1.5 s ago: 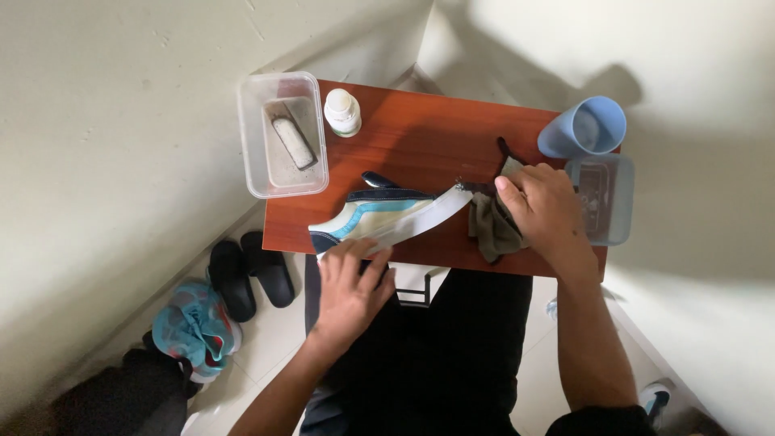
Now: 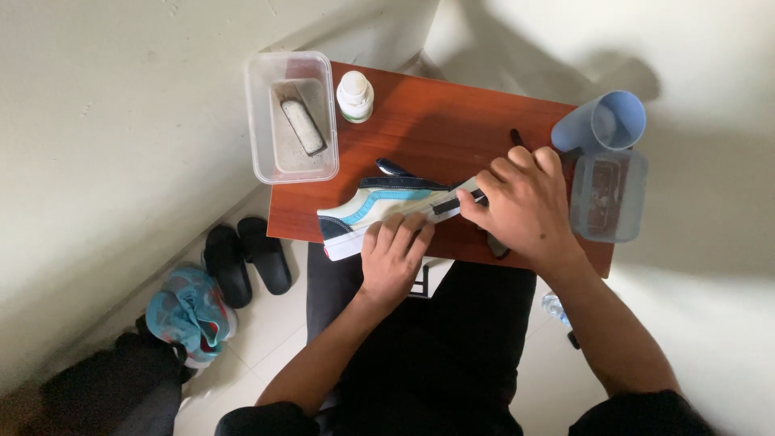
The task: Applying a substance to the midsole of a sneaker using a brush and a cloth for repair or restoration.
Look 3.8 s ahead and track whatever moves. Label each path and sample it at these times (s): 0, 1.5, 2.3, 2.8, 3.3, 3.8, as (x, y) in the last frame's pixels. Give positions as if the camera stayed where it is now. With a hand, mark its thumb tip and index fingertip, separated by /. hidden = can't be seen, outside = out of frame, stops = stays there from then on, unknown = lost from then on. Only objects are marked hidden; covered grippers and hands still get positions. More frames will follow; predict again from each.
black long-handled brush: (494, 188) (504, 194) (517, 192) (534, 186) (515, 188) (536, 179)
right hand: (465, 184)/(497, 199) (464, 198)/(488, 212) (471, 191)/(500, 205) (487, 185)/(514, 198) (471, 191)/(498, 203) (491, 182)/(519, 194)

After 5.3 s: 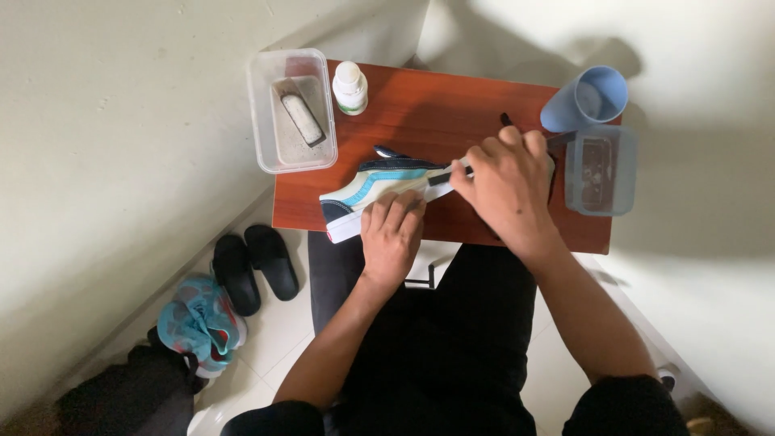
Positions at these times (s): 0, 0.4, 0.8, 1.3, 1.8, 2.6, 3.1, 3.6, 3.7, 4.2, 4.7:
black long-handled brush: (501, 160) (486, 156) (495, 157) (514, 163) (523, 159) (503, 166) (514, 146) (502, 162) (504, 163) (530, 161) (508, 167)
right hand: (458, 164)/(480, 171) (447, 160)/(469, 167) (457, 159)/(480, 172) (471, 163)/(494, 178) (480, 158)/(502, 170) (469, 164)/(482, 182) (475, 141)/(490, 159) (458, 160)/(474, 174) (460, 163)/(476, 176) (493, 154)/(509, 173) (470, 166)/(483, 183)

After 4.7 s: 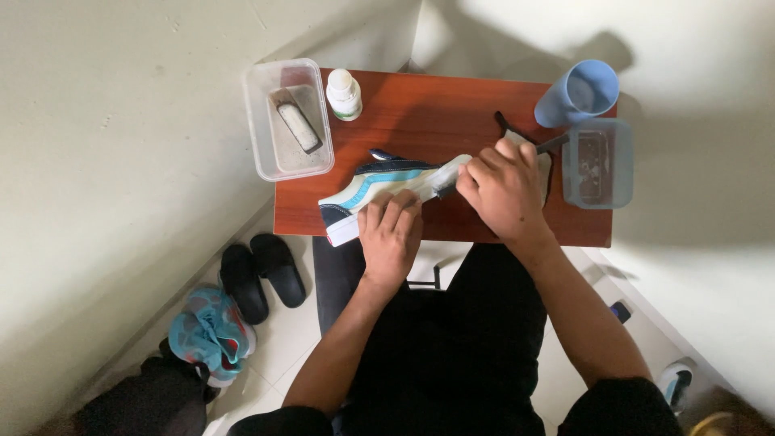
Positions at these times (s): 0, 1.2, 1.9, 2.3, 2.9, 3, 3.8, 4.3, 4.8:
black long-handled brush: (503, 165) (522, 149) (503, 150) (508, 157) (509, 168) (504, 171) (518, 161) (520, 160) (499, 162)
right hand: (465, 165)/(479, 182) (489, 142)/(500, 165) (464, 149)/(476, 169) (468, 155)/(481, 176) (474, 164)/(485, 183) (467, 168)/(479, 186) (484, 153)/(493, 173) (482, 152)/(492, 174) (459, 159)/(469, 178)

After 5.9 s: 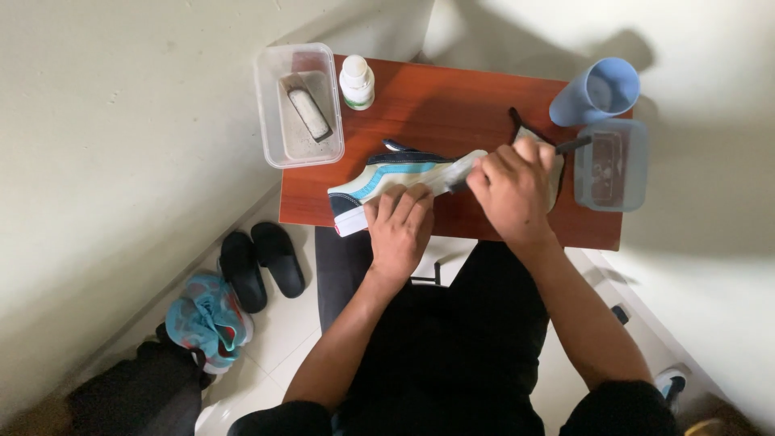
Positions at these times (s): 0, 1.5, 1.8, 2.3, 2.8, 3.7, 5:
black long-handled brush: (521, 163) (509, 153) (525, 156) (520, 164) (535, 153) (513, 151) (543, 151)
right hand: (483, 160)/(492, 178) (463, 150)/(474, 167) (487, 147)/(496, 170) (481, 161)/(490, 180) (495, 145)/(503, 165) (470, 148)/(483, 168) (504, 142)/(515, 167)

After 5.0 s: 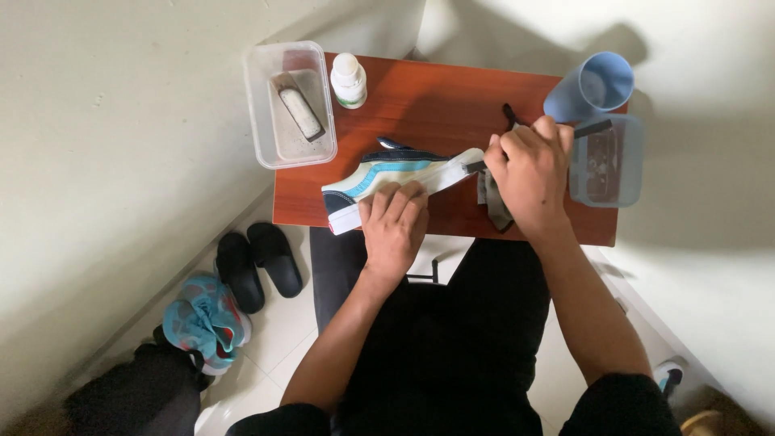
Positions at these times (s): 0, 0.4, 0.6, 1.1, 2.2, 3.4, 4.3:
black long-handled brush: (538, 147) (520, 152) (528, 143) (522, 149) (515, 133) (540, 151) (505, 163)
right hand: (498, 138)/(510, 163) (481, 150)/(489, 170) (485, 140)/(495, 159) (479, 142)/(490, 161) (472, 134)/(482, 149) (505, 140)/(514, 164) (463, 159)/(473, 177)

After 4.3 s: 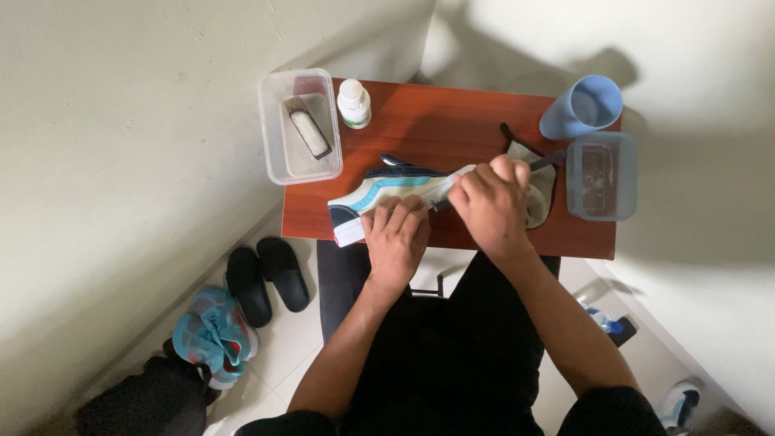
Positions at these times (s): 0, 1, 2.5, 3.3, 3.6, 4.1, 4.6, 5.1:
black long-handled brush: (500, 179) (534, 171) (503, 168) (537, 170) (535, 169) (517, 171) (530, 163) (491, 172)
right hand: (461, 176)/(470, 192) (504, 157)/(515, 184) (465, 166)/(480, 186) (505, 160)/(514, 184) (498, 159)/(507, 183) (477, 167)/(489, 185) (487, 157)/(496, 175) (450, 174)/(462, 191)

